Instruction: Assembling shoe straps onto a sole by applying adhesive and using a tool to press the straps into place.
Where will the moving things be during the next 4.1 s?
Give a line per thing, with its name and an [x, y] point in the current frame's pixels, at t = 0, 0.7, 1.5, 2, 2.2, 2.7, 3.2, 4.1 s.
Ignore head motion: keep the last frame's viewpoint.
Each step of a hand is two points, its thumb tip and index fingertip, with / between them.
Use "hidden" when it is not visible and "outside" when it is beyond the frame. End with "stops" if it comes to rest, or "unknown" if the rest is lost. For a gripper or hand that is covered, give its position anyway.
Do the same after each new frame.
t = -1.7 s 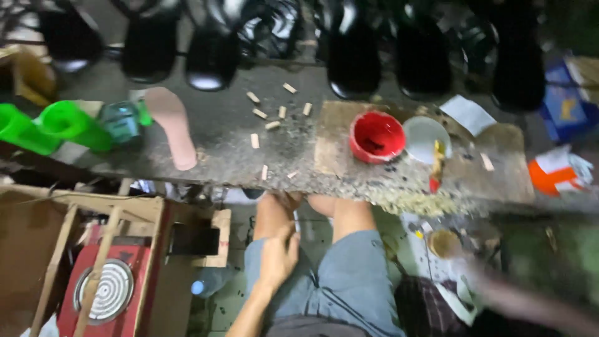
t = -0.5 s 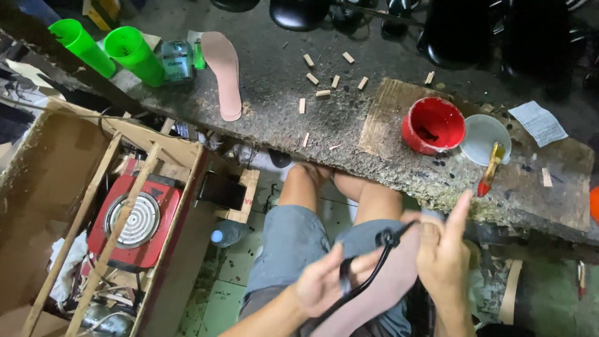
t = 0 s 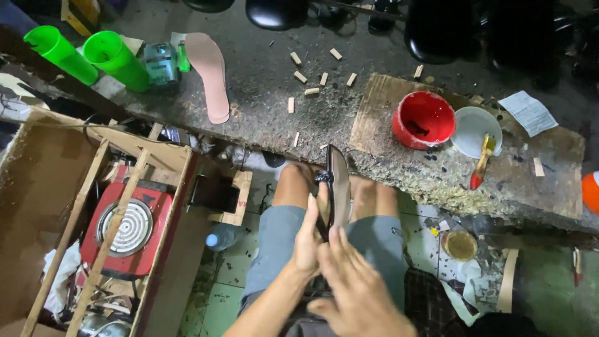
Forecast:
black strappy sandal with pink underside: [335, 201] [320, 217] [312, 252] [315, 262] [313, 263] [311, 253] [307, 248] [314, 253]
left hand: [314, 199]/[332, 182] [295, 179]/[326, 166] [294, 242]/[317, 208] [303, 255]/[331, 218] [300, 255]/[327, 221] [300, 246]/[322, 214] [289, 226]/[314, 204] [291, 217]/[329, 209]
right hand: [319, 297]/[325, 249] [435, 109]/[468, 88] [357, 242]/[344, 208] [352, 249]/[346, 221] [354, 254]/[347, 226] [350, 258]/[337, 230] [382, 201]/[374, 182] [344, 252]/[335, 218]

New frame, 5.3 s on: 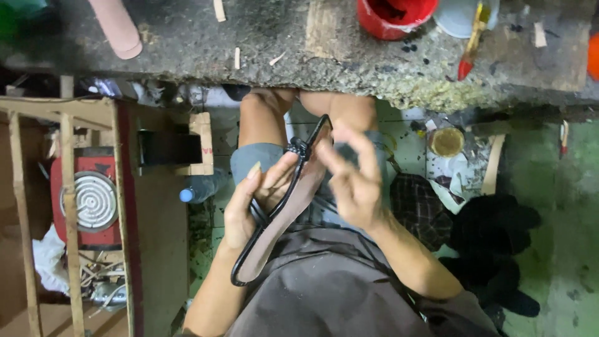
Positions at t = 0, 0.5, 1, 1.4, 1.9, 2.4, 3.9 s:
black strappy sandal with pink underside: [283, 202] [279, 204] [279, 205] [268, 185] [281, 183] [283, 189] [291, 155]
left hand: [250, 176]/[290, 156] [248, 166]/[294, 151] [242, 167]/[283, 142] [221, 159]/[269, 138] [246, 159]/[286, 135] [250, 169]/[292, 140] [254, 158]/[291, 128]
right hand: [330, 190]/[313, 157] [306, 203]/[300, 178] [318, 166]/[309, 143] outside [304, 192]/[289, 159] [304, 202]/[289, 170] [298, 199]/[290, 175]

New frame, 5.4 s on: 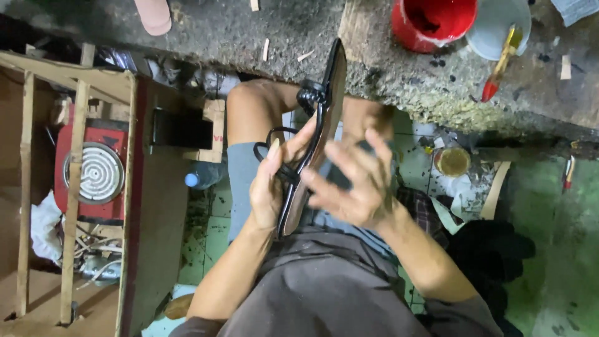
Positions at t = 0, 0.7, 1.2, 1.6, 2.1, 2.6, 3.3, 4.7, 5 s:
black strappy sandal with pink underside: [313, 140] [312, 140] [314, 146] [318, 155] [320, 156] [327, 140] [311, 139] [319, 135] [317, 138]
left hand: [271, 146]/[314, 120] [278, 157]/[317, 123] [283, 150]/[317, 124] [290, 152]/[323, 131] [293, 147]/[332, 132] [304, 150]/[336, 128] [288, 141]/[310, 115] [282, 141]/[312, 111] [282, 142]/[310, 113]
right hand: [310, 197]/[303, 173] [311, 199]/[303, 175] [318, 179]/[312, 157] [326, 181]/[318, 160] [342, 180]/[335, 155] [329, 190]/[321, 168] [362, 168]/[397, 121] [305, 193]/[301, 168] [309, 207]/[301, 181]

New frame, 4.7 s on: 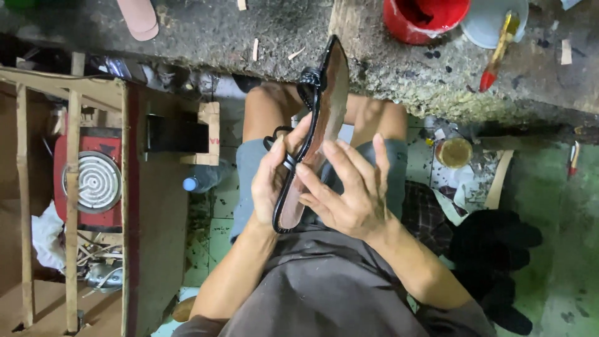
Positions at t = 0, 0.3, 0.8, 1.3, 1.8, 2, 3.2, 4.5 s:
black strappy sandal with pink underside: [312, 137] [310, 139] [320, 143] [293, 134] [279, 120] [286, 115] [317, 125] [297, 118]
left hand: [274, 144]/[304, 112] [275, 145]/[303, 114] [289, 139]/[317, 118] [255, 124]/[288, 108] [212, 130]/[266, 97] [219, 125]/[265, 83] [243, 148]/[289, 93] [229, 124]/[282, 101]
right hand: [300, 197]/[295, 171] [304, 211]/[294, 185] [303, 224]/[322, 184] [366, 115]/[416, 68] outside [349, 148]/[328, 130] [308, 218]/[295, 186] outside

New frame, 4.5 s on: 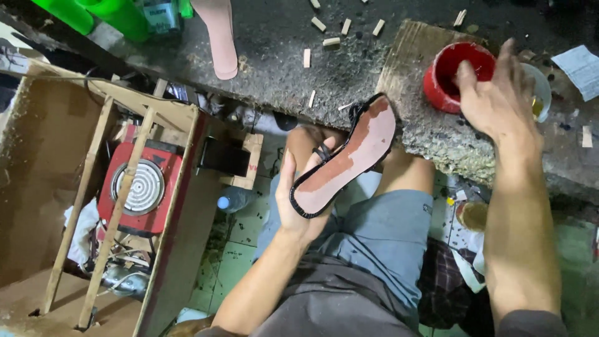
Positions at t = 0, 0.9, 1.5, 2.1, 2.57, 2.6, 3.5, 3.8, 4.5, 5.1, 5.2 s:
black strappy sandal with pink underside: [344, 157] [370, 177] [370, 218] [365, 239] [366, 244] [365, 245] [330, 181] [344, 168] [313, 198] [329, 228] [330, 229]
left hand: [288, 154]/[332, 142] [309, 181]/[351, 152] [343, 175]/[383, 184] [364, 187]/[380, 218] [357, 185]/[373, 216] [357, 185]/[373, 215] [295, 145]/[325, 157] [301, 161]/[318, 151] [286, 170]/[287, 190] [313, 203]/[307, 219] [315, 208]/[310, 223]
right hand: [472, 59]/[495, 54] [343, 263]/[331, 225] [346, 256]/[334, 223] [349, 256]/[339, 225] [349, 241]/[339, 210] [348, 242]/[338, 211] [387, 227]/[403, 196] [410, 198]/[408, 194] [474, 65]/[473, 78] [359, 214]/[360, 180] [364, 212]/[365, 179]

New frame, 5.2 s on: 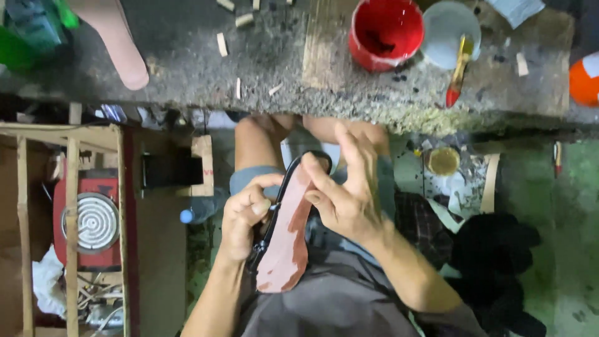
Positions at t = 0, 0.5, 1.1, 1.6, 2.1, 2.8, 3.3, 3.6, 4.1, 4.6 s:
black strappy sandal with pink underside: [286, 223] [289, 223] [290, 227] [290, 223] [287, 217] [286, 212] [271, 206] [280, 205] [296, 213] [294, 212]
left hand: [264, 207]/[265, 222] [271, 207]/[269, 224] [277, 204]/[272, 224] [278, 197]/[272, 218] [278, 194]/[274, 214] [282, 187]/[278, 207] [248, 167]/[253, 188] [254, 174]/[267, 184] [272, 185]/[278, 202] [277, 185]/[281, 205]
right hand: [308, 201]/[300, 166] [313, 199]/[305, 168] [317, 199]/[309, 173] [321, 201]/[309, 169] [309, 202]/[300, 182] [306, 213]/[294, 190] [398, 22]/[381, 36] [367, 128]/[348, 117] [322, 201]/[304, 168] [310, 238]/[292, 210]

